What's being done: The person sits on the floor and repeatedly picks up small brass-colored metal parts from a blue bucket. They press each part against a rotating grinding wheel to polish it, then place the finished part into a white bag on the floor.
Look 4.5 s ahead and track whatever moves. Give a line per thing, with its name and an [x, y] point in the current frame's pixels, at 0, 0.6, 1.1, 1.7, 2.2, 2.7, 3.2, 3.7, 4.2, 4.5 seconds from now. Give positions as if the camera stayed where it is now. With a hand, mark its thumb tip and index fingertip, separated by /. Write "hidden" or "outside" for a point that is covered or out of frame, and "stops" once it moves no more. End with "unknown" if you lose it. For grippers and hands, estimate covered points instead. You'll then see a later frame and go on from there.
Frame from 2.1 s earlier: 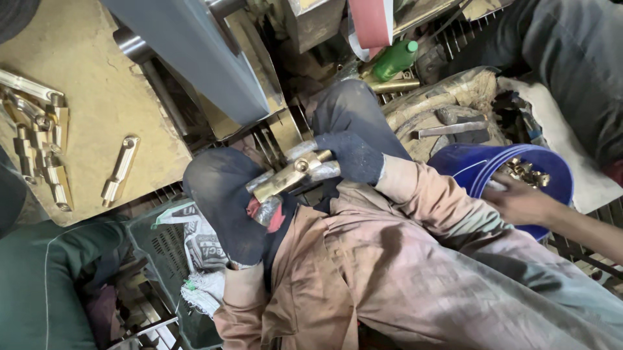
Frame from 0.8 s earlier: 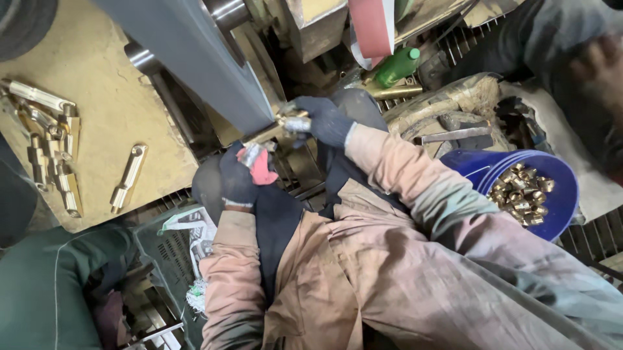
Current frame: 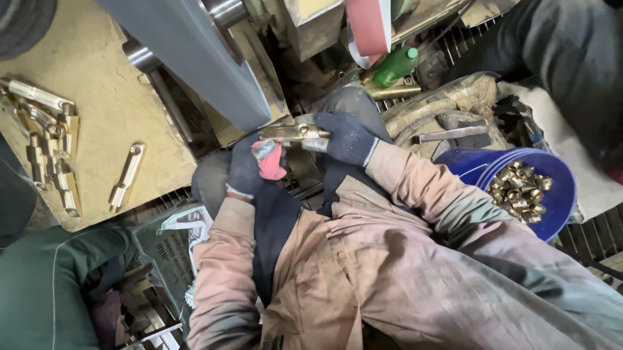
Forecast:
long brass part: [291, 132] [281, 124] [280, 123] [278, 123] [277, 125] [281, 121] [282, 120] [278, 124] [304, 149] [320, 180]
left hand: [279, 162]/[274, 141] [282, 155]/[275, 133] [281, 154]/[273, 130] [282, 154]/[272, 130] [281, 155]/[270, 133] [288, 155]/[278, 135] [288, 155]/[277, 136] [283, 155]/[271, 139] [284, 173]/[282, 160] [289, 189]/[295, 170]
right hand: [306, 145]/[300, 119] [294, 129]/[288, 109] [291, 127]/[285, 107] [287, 121]/[281, 105] [283, 117]/[281, 104] [295, 116]/[295, 106] [297, 114]/[294, 104] [284, 115]/[285, 108] [328, 155]/[318, 136] [344, 197]/[332, 163]

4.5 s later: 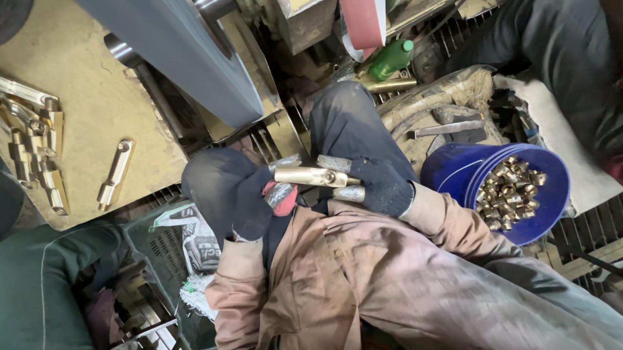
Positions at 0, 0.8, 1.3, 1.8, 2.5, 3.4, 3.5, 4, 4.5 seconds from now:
long brass part: [312, 177] [293, 136] [277, 118] [277, 140] [269, 144] [278, 162] [284, 172] [286, 184] [291, 188]
left hand: [281, 186]/[287, 167] [265, 147]/[275, 140] [276, 148]/[269, 133] [262, 151]/[263, 140] [254, 141]/[255, 134] [271, 173]/[262, 162] [280, 188]/[270, 174] [243, 192]/[233, 176] [246, 189]/[235, 171]
right hand: [337, 194]/[325, 159] [311, 149]/[303, 121] [288, 121]/[286, 103] [295, 156]/[294, 137] [277, 168]/[277, 149] [294, 180]/[286, 163] [295, 186]/[285, 169] [306, 201]/[291, 169] [312, 206]/[296, 169]

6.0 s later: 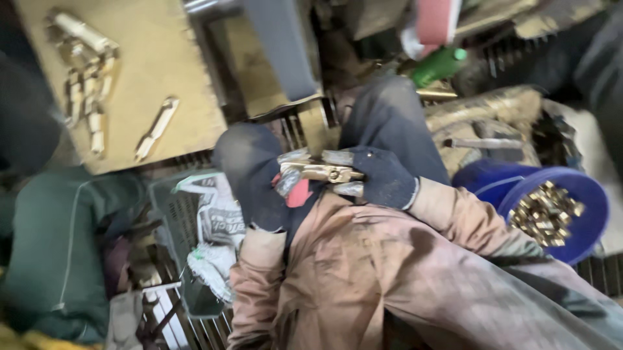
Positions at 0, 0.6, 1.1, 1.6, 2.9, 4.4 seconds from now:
long brass part: [320, 172] [196, 195] [244, 229] [246, 228] [232, 218] [232, 218]
long brass part: [95, 130] [95, 130] [95, 130] [95, 130] [98, 118] [313, 160]
left hand: [296, 178]/[294, 156] [204, 212]/[194, 209] [250, 237]/[245, 241] [247, 233]/[248, 239] [109, 129]/[100, 126] [309, 173]/[309, 153]
right hand: [338, 188]/[329, 153] [331, 167]/[323, 155] [330, 162]/[323, 152] [328, 161]/[322, 150] [330, 163]/[323, 152] [342, 177]/[326, 153]

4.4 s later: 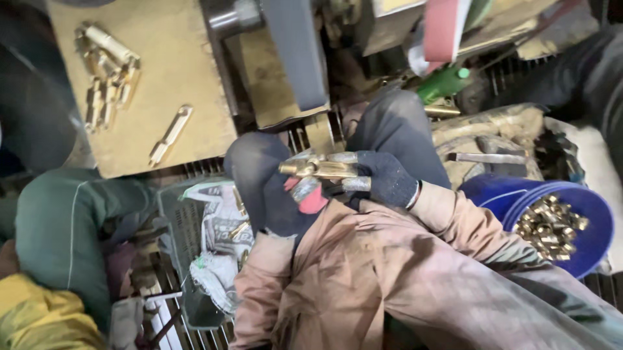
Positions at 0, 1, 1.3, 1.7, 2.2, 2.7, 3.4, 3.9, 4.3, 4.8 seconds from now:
long brass part: [319, 169] [341, 115] [338, 110] [333, 107] [336, 113] [335, 110] [321, 113] [323, 138] [311, 116] [311, 113]
left hand: [315, 181]/[316, 162] [310, 135]/[311, 128] [316, 152]/[311, 139] [318, 139]/[313, 130] [302, 134]/[306, 131] [306, 133]/[311, 130] [316, 138]/[322, 135] [289, 154]/[296, 148] [277, 130]/[287, 122] [287, 131]/[289, 119]
right hand: [347, 187]/[332, 163] [354, 112]/[346, 101] [350, 102]/[343, 96] [347, 99]/[342, 96] [351, 107]/[346, 98] [349, 106]/[344, 99] [331, 118]/[343, 104] [339, 148]/[339, 123] [328, 118]/[327, 108] [326, 108]/[321, 110]

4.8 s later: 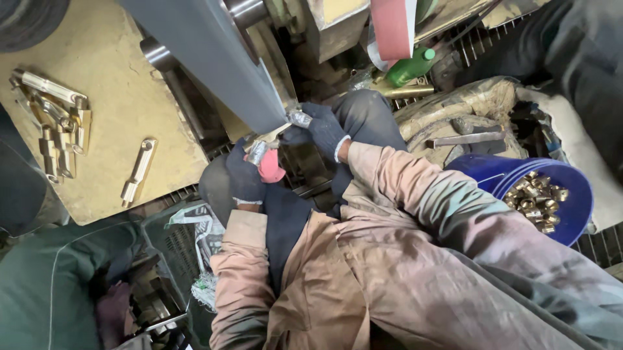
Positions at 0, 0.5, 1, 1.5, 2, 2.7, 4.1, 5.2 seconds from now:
long brass part: [273, 134] [272, 137] [300, 154] [323, 196] [306, 164] [284, 127] [280, 167] [266, 139]
left hand: [258, 145]/[257, 132] [270, 142]/[264, 140] [305, 187]/[291, 162] [293, 193]/[277, 170] [280, 189]/[266, 169] [277, 158]/[274, 141] [266, 191]/[256, 171] [269, 146]/[259, 140]
right hand: [293, 116]/[288, 118] [287, 114]/[279, 120] [310, 133]/[296, 143] [324, 179]/[311, 186] [329, 170]/[315, 148] [295, 126]/[288, 114] [305, 171]/[291, 151] [272, 147]/[268, 134]

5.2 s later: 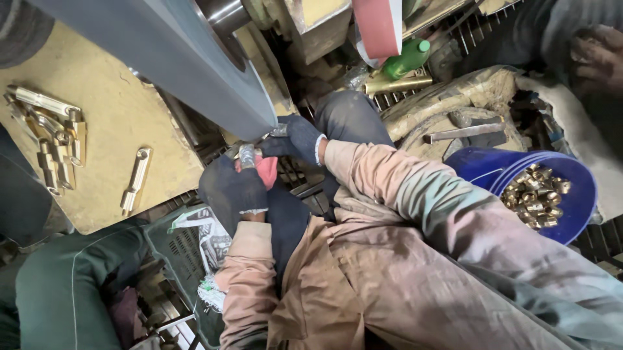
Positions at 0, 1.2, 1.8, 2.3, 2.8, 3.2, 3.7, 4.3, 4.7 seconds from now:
long brass part: [259, 142] [307, 198] [277, 134] [276, 128] [283, 140] [299, 148] [294, 125] [285, 125] [286, 124]
left hand: [261, 149]/[251, 144] [296, 215]/[268, 189] [268, 160]/[254, 144] [270, 151]/[265, 143] [263, 160]/[269, 158] [264, 155]/[276, 160] [270, 132]/[277, 134] [264, 132]/[269, 126] [279, 141]/[276, 131]
right hand: [266, 150]/[261, 137] [327, 200]/[311, 176] [295, 134]/[284, 121] [289, 118]/[285, 113] [300, 142]/[292, 128] [318, 164]/[311, 136] [309, 135]/[304, 114] [292, 130]/[288, 110] [295, 130]/[294, 109]

